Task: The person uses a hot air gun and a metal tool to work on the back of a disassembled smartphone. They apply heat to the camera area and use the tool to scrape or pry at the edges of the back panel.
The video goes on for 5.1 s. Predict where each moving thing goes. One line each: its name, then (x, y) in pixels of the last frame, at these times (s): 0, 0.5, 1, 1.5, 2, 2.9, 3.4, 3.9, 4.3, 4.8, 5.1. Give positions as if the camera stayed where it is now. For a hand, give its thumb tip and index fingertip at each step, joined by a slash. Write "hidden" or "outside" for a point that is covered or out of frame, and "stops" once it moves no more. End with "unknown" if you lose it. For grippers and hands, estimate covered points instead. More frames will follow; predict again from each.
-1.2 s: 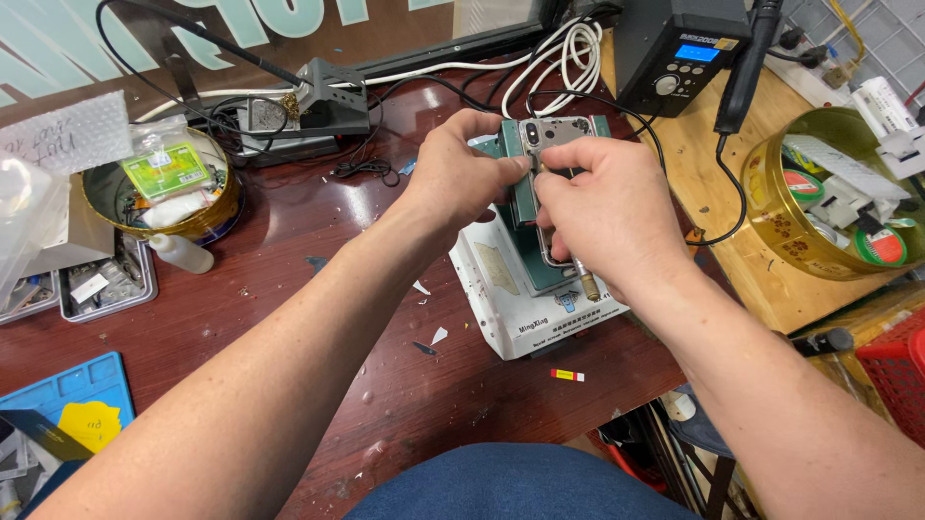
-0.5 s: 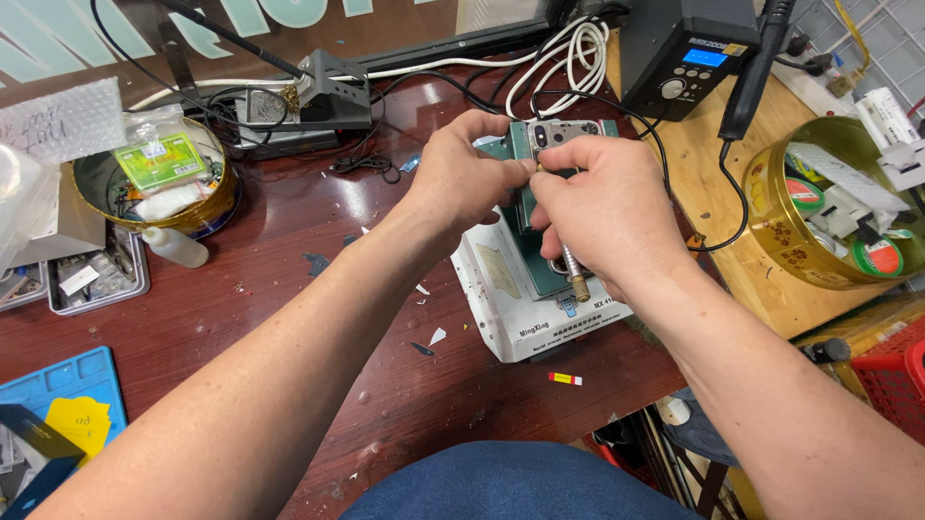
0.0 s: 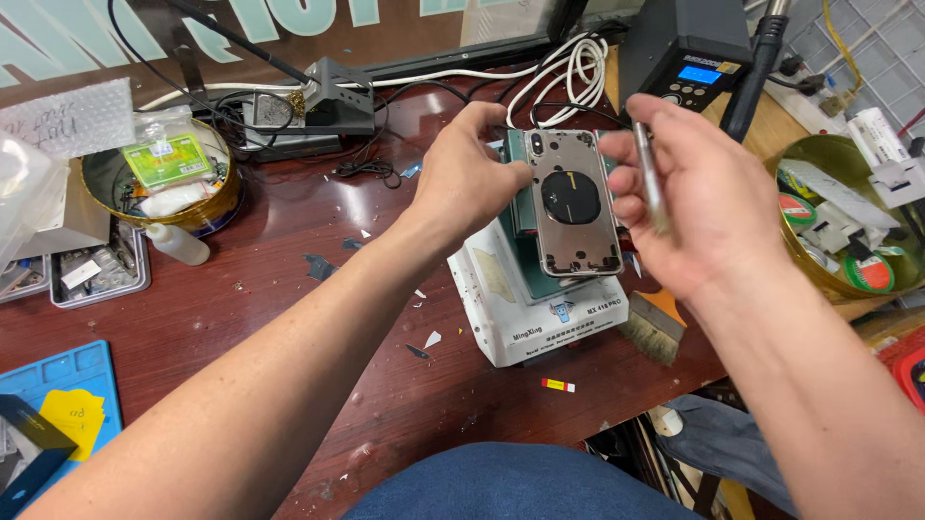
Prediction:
silver metal craft knife: (649, 176) (703, 45) (739, 147) (591, 237) (596, 252) (578, 271) (574, 270) (565, 246) (564, 235) (567, 233) (628, 223)
left hand: (528, 173)/(507, 125) (480, 132)/(476, 146) (539, 160)/(553, 184) (517, 145)/(526, 170) (527, 202)/(484, 149) (532, 205)/(505, 131) (534, 204)/(511, 134) (528, 205)/(509, 136) (529, 207)/(509, 138) (531, 211)/(508, 138) (538, 186)/(511, 117)
right hand: (656, 115)/(636, 103) (677, 62)/(658, 72) (662, 164)/(663, 144) (586, 226)/(560, 177) (569, 211)/(558, 185) (550, 224)/(540, 205) (546, 218)/(538, 195) (539, 193)/(532, 174) (539, 188)/(531, 171) (546, 177)/(543, 162) (623, 162)/(624, 140)

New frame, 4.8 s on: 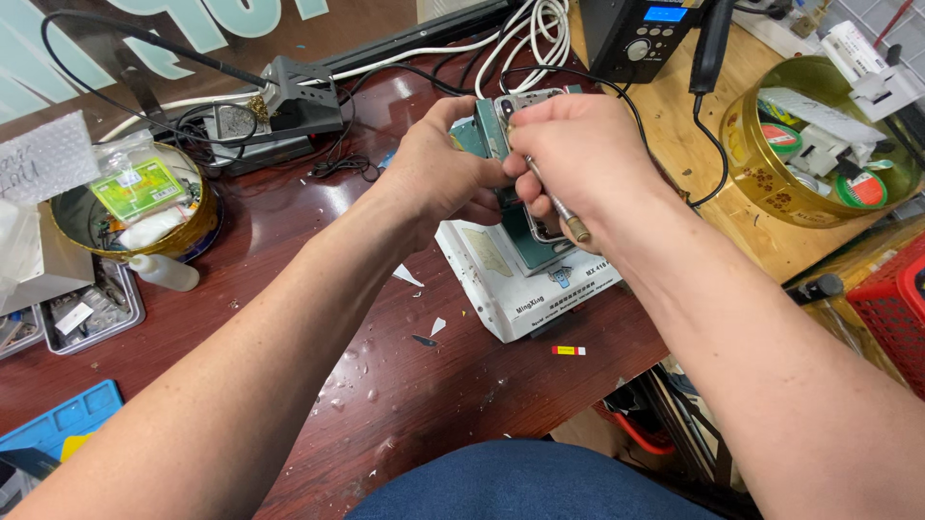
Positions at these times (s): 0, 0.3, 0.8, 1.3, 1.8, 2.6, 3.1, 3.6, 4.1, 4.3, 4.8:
silver metal craft knife: (549, 191) (610, 170) outside outside (491, 3) (510, 2) (494, 4) (494, 3) outside (619, 1) (622, 5)
left hand: (510, 175)/(476, 105) (514, 149)/(476, 83) (490, 87)/(471, 88) (506, 115)/(485, 128) (521, 130)/(495, 123) (523, 133)/(498, 126) (521, 134)/(498, 127) (519, 136)/(499, 128) (521, 135)/(501, 127) stops
right hand: (520, 136)/(514, 122) (595, 107)/(593, 85) (723, 34)/(686, 21) (534, 9)/(529, 3) (493, 29)/(481, 30) (509, 32)/(502, 32) (490, 31)/(481, 35) (502, 44)/(488, 40) (564, 52)/(555, 43) (570, 57)/(570, 43) (572, 61)/(571, 50)

